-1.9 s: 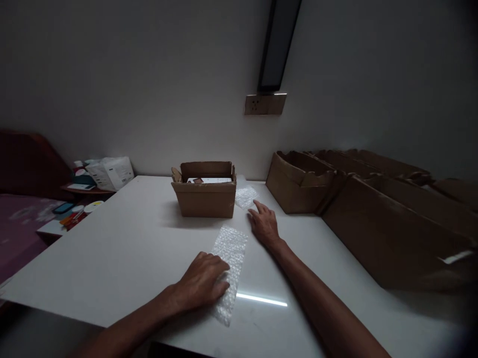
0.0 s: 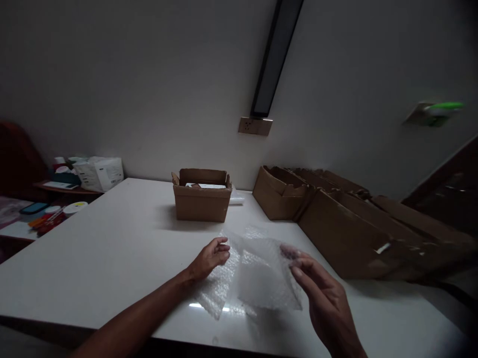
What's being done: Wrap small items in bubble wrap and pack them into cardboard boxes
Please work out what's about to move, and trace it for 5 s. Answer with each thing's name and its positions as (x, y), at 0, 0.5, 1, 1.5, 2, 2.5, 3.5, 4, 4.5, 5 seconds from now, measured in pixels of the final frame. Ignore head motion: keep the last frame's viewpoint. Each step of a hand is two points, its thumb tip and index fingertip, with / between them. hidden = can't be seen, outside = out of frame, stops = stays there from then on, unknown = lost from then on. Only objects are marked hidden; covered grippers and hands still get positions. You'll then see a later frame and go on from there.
short bubble wrap sheet: (220, 280) (219, 274) (230, 248) (241, 189) (239, 206) stops
long bubble wrap strip: (265, 275) (259, 307) (261, 288) (261, 288) (261, 294) (259, 297) (242, 296) (243, 275) (241, 289) (242, 293)
left hand: (229, 253)/(228, 241) (225, 248)/(223, 246) (215, 244)/(215, 242) (216, 251)/(220, 250) (220, 258)/(224, 256) (247, 274)/(239, 250) (229, 317)/(239, 299) (236, 324)/(245, 307) (231, 312)/(238, 299) (232, 275)/(240, 272)
right hand: (291, 270)/(289, 273) (251, 250)/(250, 243) (248, 216)/(245, 214) (240, 180)/(239, 176) (263, 240)/(264, 235) (251, 229)/(253, 225) (239, 261)/(233, 263) unknown

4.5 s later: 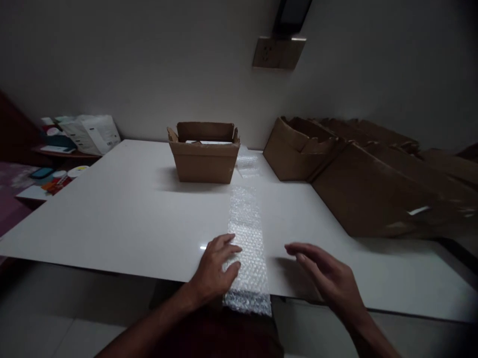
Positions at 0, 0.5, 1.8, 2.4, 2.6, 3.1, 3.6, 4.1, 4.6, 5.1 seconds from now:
long bubble wrap strip: (246, 247) (248, 250) (246, 228) (246, 226) (247, 228) (249, 230) (250, 235) (252, 241) (250, 243) (246, 235)
left hand: (236, 264)/(243, 253) (238, 233)/(247, 230) (234, 242)/(241, 228) (240, 256)/(247, 239) (234, 246)/(243, 241) (233, 241)/(240, 236) (234, 237)/(239, 228) (237, 246)/(245, 235) (235, 252)/(249, 241) (239, 244)/(244, 229)
right hand: (296, 256)/(287, 250) (281, 318)/(279, 300) (260, 249)/(259, 234) (260, 256)/(256, 250) (259, 252)/(256, 247) (263, 249)/(257, 241) (259, 258)/(253, 247) (267, 257)/(261, 244) (261, 254)/(255, 245) (256, 250)/(251, 237)

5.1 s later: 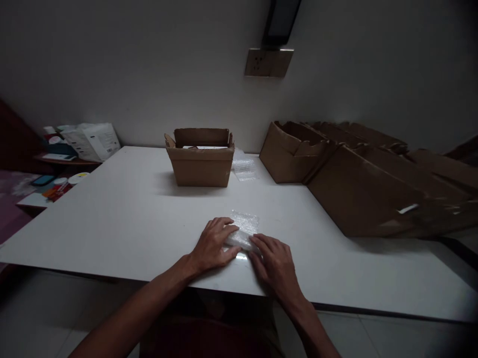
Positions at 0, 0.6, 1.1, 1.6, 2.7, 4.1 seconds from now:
long bubble wrap strip: (242, 237) (241, 238) (240, 228) (237, 233) (230, 219) (271, 188)
cardboard box with white package: (201, 160) (201, 160) (201, 160) (201, 160) (201, 160) (217, 195)
left hand: (236, 246)/(241, 231) (232, 237)/(234, 226) (233, 231)/(224, 213) (230, 233)/(228, 209) (225, 225)/(221, 205) (194, 200)/(202, 202)
right hand: (253, 251)/(248, 239) (248, 252)/(248, 235) (254, 241)/(250, 230) (273, 231)/(272, 212) (233, 216)/(238, 219) (277, 184)/(275, 188)

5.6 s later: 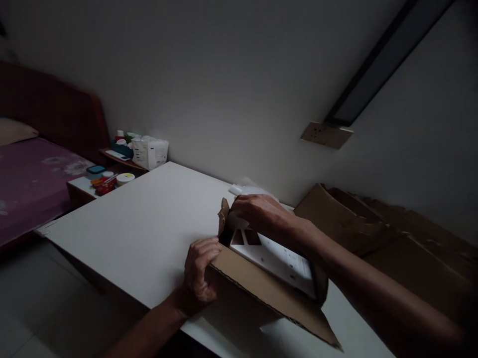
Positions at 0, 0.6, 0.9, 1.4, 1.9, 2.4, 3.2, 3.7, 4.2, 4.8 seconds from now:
long bubble wrap strip: (236, 218) (230, 230) (227, 236) (228, 234) (225, 233) (264, 246) (184, 211) (186, 203) hidden hidden
cardboard box with white package: (269, 273) (270, 273) (268, 272) (269, 272) (266, 264) (316, 285) (211, 219) (199, 201) (176, 167) (170, 153)
left hand: (222, 273)/(220, 253) (217, 267)/(220, 251) (216, 267)/(219, 251) (213, 263)/(216, 248) (204, 255)/(202, 230) (250, 269)/(253, 250) (180, 247)/(168, 216) (179, 234)/(159, 198) (170, 190)/(149, 170) (169, 168)/(152, 155)
right hand: (244, 212)/(240, 220) (241, 224)/(223, 228) (239, 228)/(228, 235) (243, 229)/(231, 234) (319, 314)/(320, 284) (325, 311)/(317, 297) (231, 230)/(232, 219) (217, 211)/(220, 203) (180, 199)/(184, 188) (178, 197)/(180, 190)

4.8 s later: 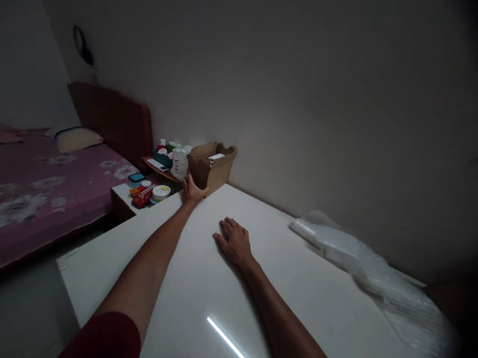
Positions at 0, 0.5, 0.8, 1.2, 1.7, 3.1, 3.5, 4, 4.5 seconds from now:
short bubble wrap sheet: (407, 310) (407, 310) (407, 310) (407, 310) (407, 310) (407, 310) (407, 310) (407, 310) (441, 349)
cardboard box with reddish contents: outside outside outside outside outside hidden outside (360, 329) (380, 341)
left hand: (207, 188)/(189, 171) (205, 188)/(187, 170) (202, 194)/(182, 178) (206, 228)/(195, 209) outside/(292, 318) unknown
right hand: (217, 233)/(220, 221) (218, 233)/(219, 222) (219, 233)/(220, 222) (225, 278)/(226, 270) outside unknown

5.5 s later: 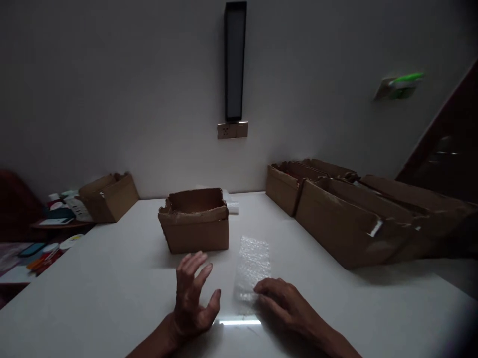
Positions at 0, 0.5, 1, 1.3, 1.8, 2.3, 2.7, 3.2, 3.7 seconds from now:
short bubble wrap sheet: (253, 268) (246, 265) (244, 266) (243, 266) (248, 275) (248, 289) (242, 285) (240, 293) (239, 293)
left hand: (208, 282)/(207, 262) (189, 234)/(198, 231) (195, 263)/(208, 252) (207, 321)/(230, 309) (243, 311)/(247, 314) (237, 296)/(243, 300) (234, 298)/(238, 287) (233, 313)/(243, 306) (234, 318)/(241, 311)

